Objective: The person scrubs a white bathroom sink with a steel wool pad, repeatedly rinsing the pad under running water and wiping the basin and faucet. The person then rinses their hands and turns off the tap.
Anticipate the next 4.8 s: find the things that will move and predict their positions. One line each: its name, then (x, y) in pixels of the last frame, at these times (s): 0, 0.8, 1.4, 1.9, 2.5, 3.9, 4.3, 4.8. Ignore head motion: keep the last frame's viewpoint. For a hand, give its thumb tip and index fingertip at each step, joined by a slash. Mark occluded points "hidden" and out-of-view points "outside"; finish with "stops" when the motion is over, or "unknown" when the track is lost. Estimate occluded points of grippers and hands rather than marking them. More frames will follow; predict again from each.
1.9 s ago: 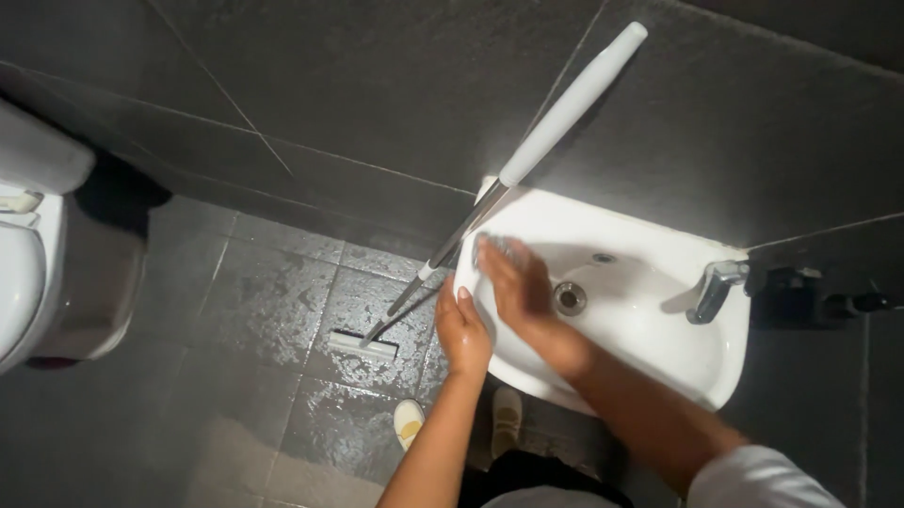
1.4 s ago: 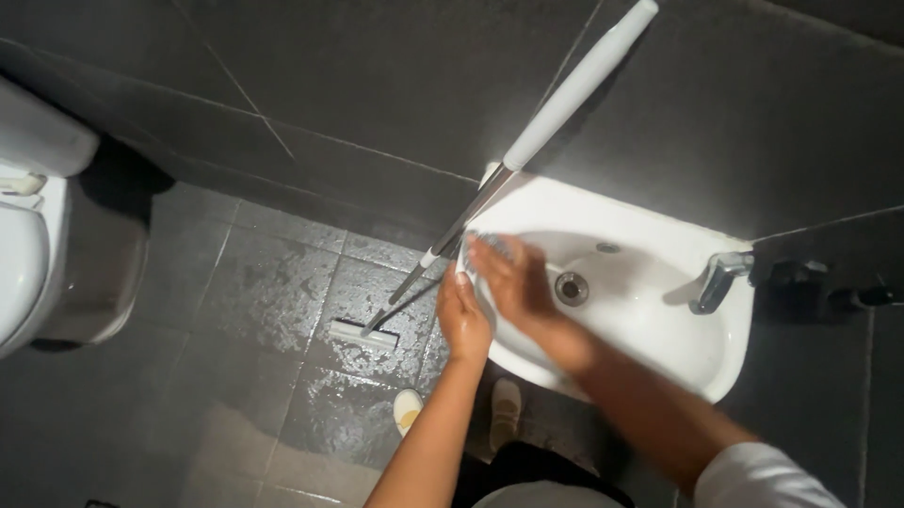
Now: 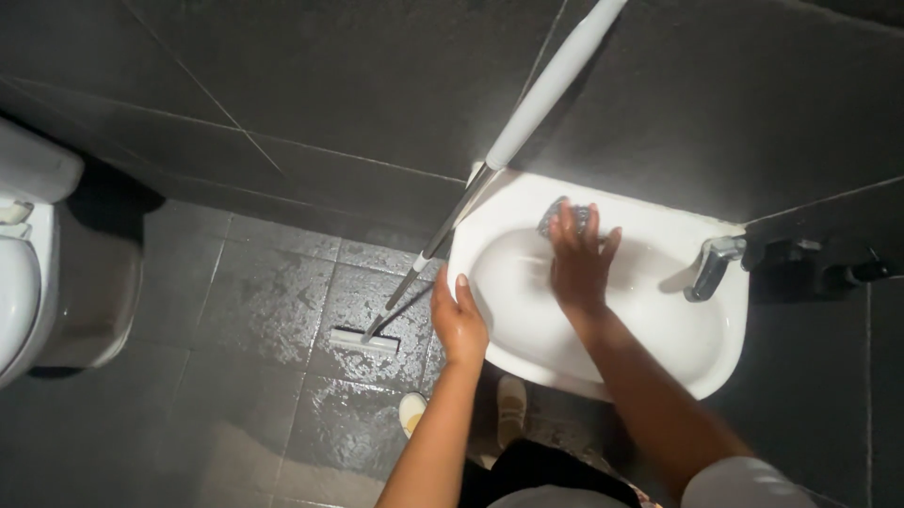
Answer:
steel wool pad: (565, 217) (578, 216) (570, 216) (631, 227) (633, 231) (668, 264) (668, 259) (632, 360)
left hand: (462, 276)/(444, 262) (457, 278)/(444, 263) (455, 281)/(446, 266) (486, 289)/(480, 243) (504, 280)/(512, 232) (492, 298)/(487, 246) stops
right hand: (556, 235)/(551, 213) (565, 249)/(567, 213) (561, 237)/(559, 204) (627, 253)/(625, 222) (625, 265)/(627, 223) (657, 296)/(663, 256) (655, 292)/(644, 256) (597, 387)/(604, 382)

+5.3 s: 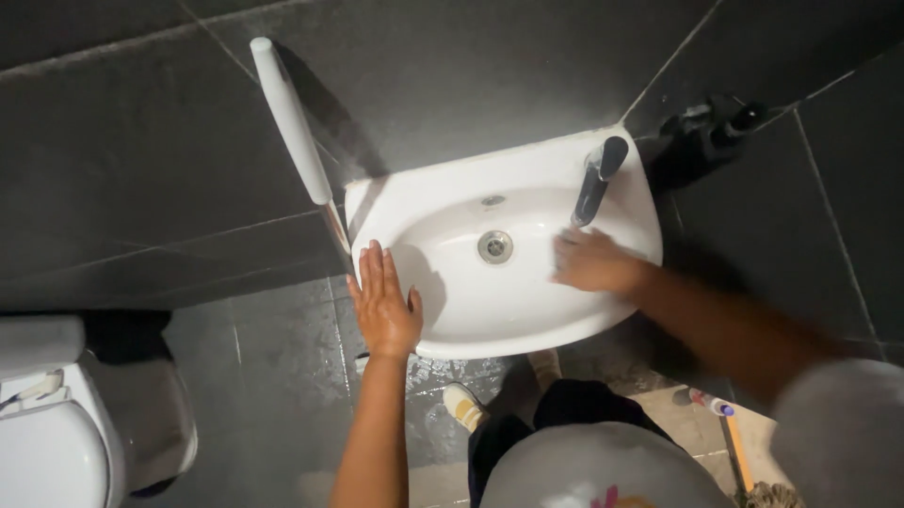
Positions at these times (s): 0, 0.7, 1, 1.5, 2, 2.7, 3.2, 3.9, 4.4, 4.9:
steel wool pad: (568, 247) (471, 295) (538, 222) (490, 230) (467, 237) (483, 265) (508, 274) (502, 238) (439, 289) (507, 239)
right hand: (560, 283)/(563, 262) (473, 327)/(468, 300) (513, 279)/(521, 236) (455, 279)/(475, 240) (457, 288)/(462, 245) (474, 302)/(477, 268) (511, 300)/(500, 264) (486, 300)/(486, 251) (432, 327)/(430, 281) (485, 295)/(497, 242)

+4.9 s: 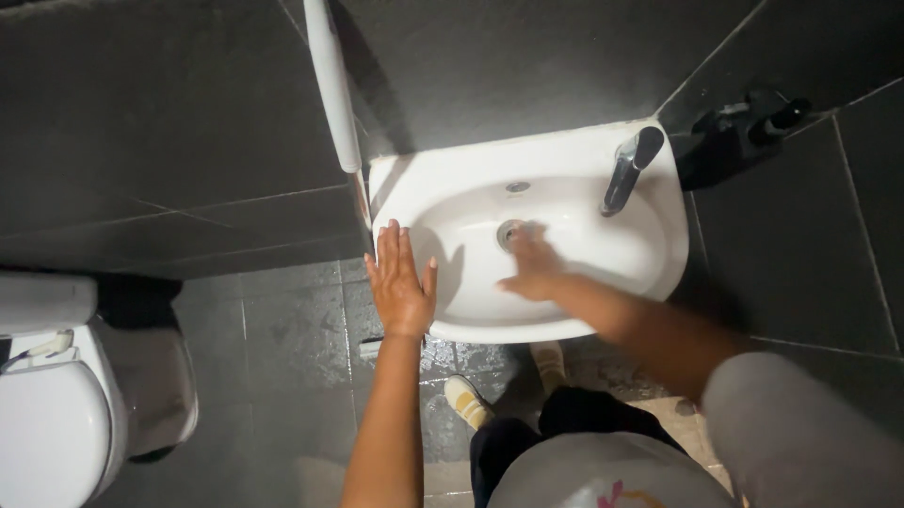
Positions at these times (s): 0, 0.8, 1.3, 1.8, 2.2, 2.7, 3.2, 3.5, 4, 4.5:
steel wool pad: (527, 233) (523, 269) (531, 249) (518, 242) (581, 225) (475, 275) (437, 285) (439, 236) (411, 221) (393, 246)
left hand: (431, 262)/(402, 229) (432, 268)/(402, 233) (429, 268)/(401, 233) (428, 265)/(401, 230) (428, 266)/(400, 230) (417, 268)/(394, 233) (406, 277)/(388, 234) (400, 274)/(380, 237) (416, 311)/(410, 293) (415, 389)/(411, 381)
right hand: (500, 287)/(515, 235) (506, 313)/(507, 272) (522, 303)/(522, 263) (494, 298)/(502, 251) (560, 284)/(566, 235) (471, 312)/(461, 277) (439, 254)/(428, 266) (447, 215)/(434, 215) (405, 240)/(399, 223) (388, 263)/(387, 241)

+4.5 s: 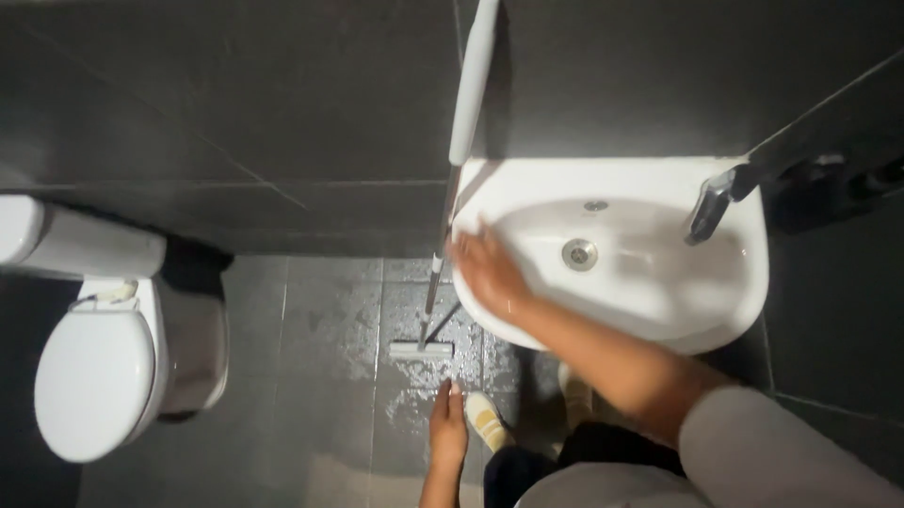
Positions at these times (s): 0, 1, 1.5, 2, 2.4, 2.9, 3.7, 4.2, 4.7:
steel wool pad: (463, 243) (584, 305) (604, 299) (616, 289) (626, 280) (639, 269) (666, 325) (621, 323) (594, 304)
left hand: (455, 387)/(448, 379) (652, 336)/(630, 329) (606, 313)/(614, 291) (531, 315)/(526, 297) (556, 261)/(548, 243) (630, 292)/(631, 272) (707, 381)/(670, 343) (680, 381)/(645, 335) (669, 362)/(615, 290)
right hand: (457, 259)/(458, 237) (592, 298)/(595, 298) (621, 315)/(611, 304) (519, 303)/(515, 290) (558, 238)/(552, 249) (650, 279)/(641, 270) (666, 344)/(657, 322) (639, 347)/(615, 325) (621, 354)/(608, 343)

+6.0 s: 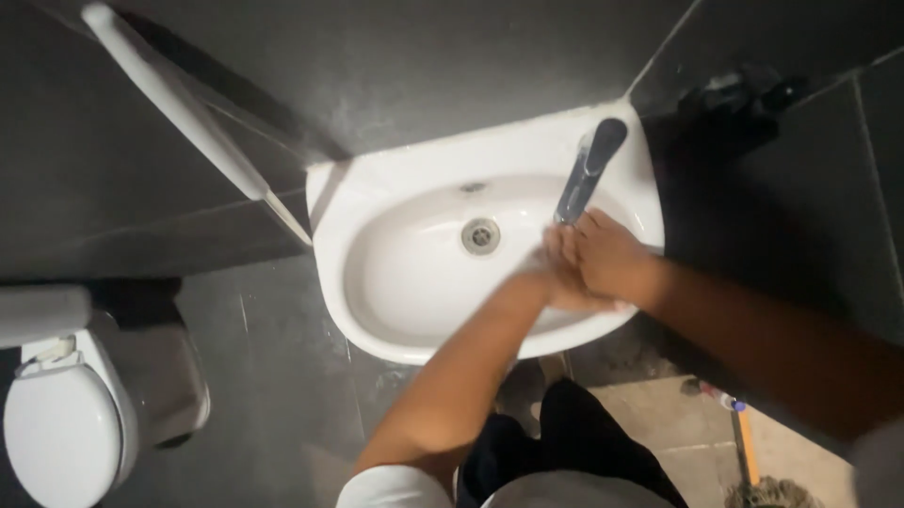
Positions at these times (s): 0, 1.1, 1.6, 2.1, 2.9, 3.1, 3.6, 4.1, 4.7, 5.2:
steel wool pad: hidden (481, 306) (550, 323) (572, 283) (543, 283) (541, 264) (539, 221) (521, 207) (563, 230) (567, 222)
left hand: (625, 315)/(576, 239) (520, 370)/(504, 335) (572, 369)/(550, 304) (536, 239)/(535, 212) (549, 263)/(555, 237) (581, 215)/(579, 217) (560, 264)/(548, 252) (511, 305)/(492, 284) (501, 334)/(498, 334) (563, 211)/(567, 213)
right hand: (580, 280)/(559, 250) (492, 327)/(472, 301) (555, 330)/(550, 326) (594, 288)/(582, 288) (554, 296)/(540, 289) (579, 246)/(572, 230) (551, 255)/(540, 222) (521, 223)/(521, 217) (549, 272)/(539, 262) (563, 235)/(559, 226)

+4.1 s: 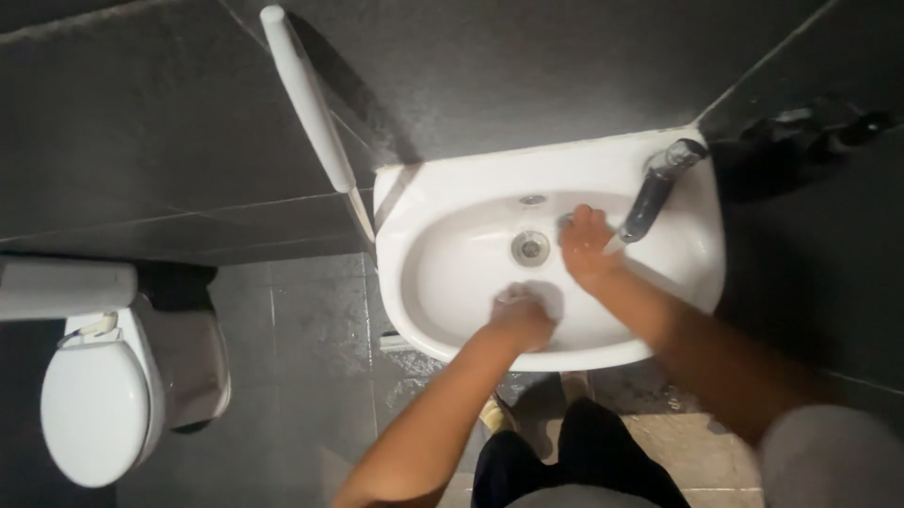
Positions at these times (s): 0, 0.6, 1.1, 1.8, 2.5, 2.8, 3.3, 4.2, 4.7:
steel wool pad: (569, 223) (609, 249) (615, 242) hidden hidden (572, 228) (584, 225) (574, 237) hidden
long-handled floor squeegee with white grip: (347, 192) (347, 192) (347, 192) (347, 192) (347, 192) (347, 192) (356, 170) (277, 402) (252, 498)
left hand: (556, 319)/(535, 296) (552, 346)/(545, 346) (614, 230)/(616, 232) (560, 213)/(583, 210) (575, 217)/(588, 214) (572, 255)/(546, 223) (369, 124)/(316, 110) (208, 407)/(180, 413) outside
right hand: (571, 238)/(571, 233) (595, 290)/(584, 279) (616, 254)/(611, 244) (604, 213)/(587, 197) (596, 220)/(581, 213) (568, 244)/(565, 239) (587, 252)/(575, 250) (579, 276)/(570, 265) (605, 262)/(583, 243)

